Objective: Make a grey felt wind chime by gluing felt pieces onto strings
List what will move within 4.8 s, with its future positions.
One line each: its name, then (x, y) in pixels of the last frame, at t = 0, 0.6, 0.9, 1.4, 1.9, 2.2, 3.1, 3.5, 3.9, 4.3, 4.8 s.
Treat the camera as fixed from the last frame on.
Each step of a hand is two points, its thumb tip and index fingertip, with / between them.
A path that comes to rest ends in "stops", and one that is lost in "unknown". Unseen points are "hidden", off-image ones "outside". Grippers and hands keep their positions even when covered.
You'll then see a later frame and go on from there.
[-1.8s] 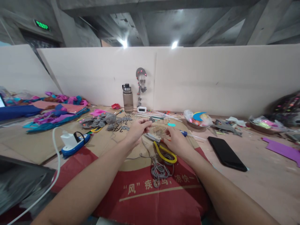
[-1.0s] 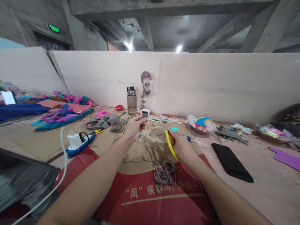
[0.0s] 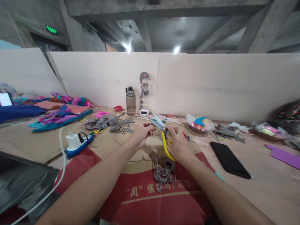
scissors with yellow and red handles: (164, 133) (164, 133) (166, 132) (173, 131) (172, 132) (176, 132) (171, 133) (166, 134) stops
small grey felt piece on a string: (152, 126) (152, 126) (154, 124) (164, 135) (163, 135) (165, 132) (145, 112) stops
left hand: (156, 128)/(154, 128) (156, 127)/(154, 128) (155, 128)/(153, 128) (163, 136)/(160, 138) (163, 136)/(161, 139) (167, 136)/(167, 130) (145, 114)/(145, 109) (146, 116)/(144, 109) stops
right hand: (166, 140)/(165, 129) (165, 140)/(164, 127) (168, 138)/(166, 128) (166, 133)/(167, 128) (165, 135)/(166, 129) (167, 133)/(168, 131) (172, 137)/(168, 131) stops

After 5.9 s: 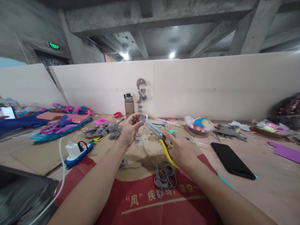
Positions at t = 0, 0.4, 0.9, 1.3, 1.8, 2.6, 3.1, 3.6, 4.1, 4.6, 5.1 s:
scissors with yellow and red handles: (163, 139) (164, 139) (164, 138) (164, 138) (163, 139) (163, 139) (163, 140) (162, 141) (170, 135) (174, 133) (175, 134)
small grey felt piece on a string: (142, 118) (143, 119) (143, 119) (144, 120) (144, 121) (143, 121) (143, 123) (143, 123) (149, 127) (161, 139) (163, 138)
left hand: (144, 122)/(141, 115) (145, 123)/(142, 116) (145, 124)/(142, 116) (145, 124)/(143, 117) (146, 125)/(144, 118) (146, 125)/(143, 119) (145, 127)/(143, 121) (144, 126)/(142, 121) (153, 132)/(149, 125) (164, 143)/(162, 137) (164, 143)/(165, 133)
right hand: (169, 142)/(163, 135) (169, 141)/(164, 134) (170, 140)/(165, 134) (170, 141)/(165, 135) (171, 142)/(164, 135) (168, 143)/(163, 136) (171, 143)/(163, 137) (171, 144)/(162, 137) (163, 139)/(163, 133) (166, 135)/(168, 129) (166, 135)/(169, 130)

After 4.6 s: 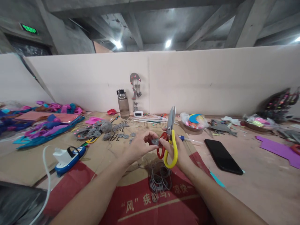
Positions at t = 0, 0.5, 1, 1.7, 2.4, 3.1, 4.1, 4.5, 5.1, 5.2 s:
scissors with yellow and red handles: (169, 136) (170, 137) (167, 136) (161, 141) (160, 143) (160, 139) (161, 139) (165, 138) (158, 145) (157, 144)
small grey felt piece on a string: (156, 142) (158, 141) (150, 134) (140, 124) (138, 125) (138, 124) (141, 129) (143, 129) stops
left hand: (159, 147)/(157, 139) (159, 147)/(160, 136) (152, 139)/(153, 131) (141, 129)/(141, 121) (141, 129)/(141, 122) (141, 127)/(142, 122) (143, 131)/(143, 131) (144, 129)/(144, 127) (149, 135)/(145, 130) (149, 134)/(145, 131)
right hand: (161, 139)/(163, 131) (161, 138)/(164, 132) (159, 142)/(160, 132) (169, 144)/(160, 135) (167, 144)/(159, 137) (165, 145)/(159, 133) (168, 142)/(161, 133) (162, 141)/(160, 135) (154, 148)/(153, 141) (154, 148)/(153, 141)

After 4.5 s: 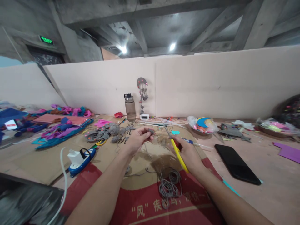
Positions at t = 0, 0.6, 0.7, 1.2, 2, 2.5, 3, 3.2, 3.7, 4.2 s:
scissors with yellow and red handles: (173, 142) (167, 149) (165, 148) (168, 145) (168, 145) (169, 144) (170, 144) (172, 142) (168, 144) (169, 144)
left hand: (153, 133)/(152, 131) (158, 139)/(153, 134) (158, 138)/(154, 135) (154, 133)/(150, 133) (157, 138)/(154, 135) (156, 138)/(154, 136) (156, 135)/(153, 134) (155, 135)/(153, 134) (155, 136)/(155, 134) (156, 139)/(157, 140)
right hand: (170, 146)/(168, 139) (162, 152)/(161, 145) (162, 152)/(161, 145) (165, 150)/(166, 140) (171, 150)/(168, 139) (173, 150)/(168, 138) (170, 147)/(168, 142) (168, 144)/(168, 141) (166, 148)/(167, 140) (168, 147)/(168, 137)

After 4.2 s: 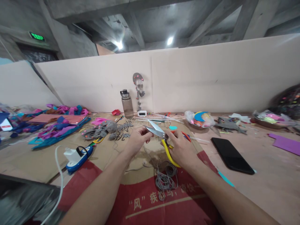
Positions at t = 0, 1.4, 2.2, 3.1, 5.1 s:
right hand: (165, 142)/(164, 132) (163, 143)/(164, 136) (161, 144)/(163, 135) (160, 146)/(162, 137) (160, 139)/(161, 140)

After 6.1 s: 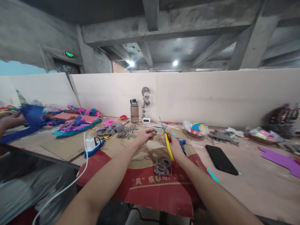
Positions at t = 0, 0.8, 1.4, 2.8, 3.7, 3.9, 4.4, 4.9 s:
scissors with yellow and red handles: (165, 137) (164, 138) (164, 138) (164, 138) (164, 138) (164, 138) (163, 138) (171, 134)

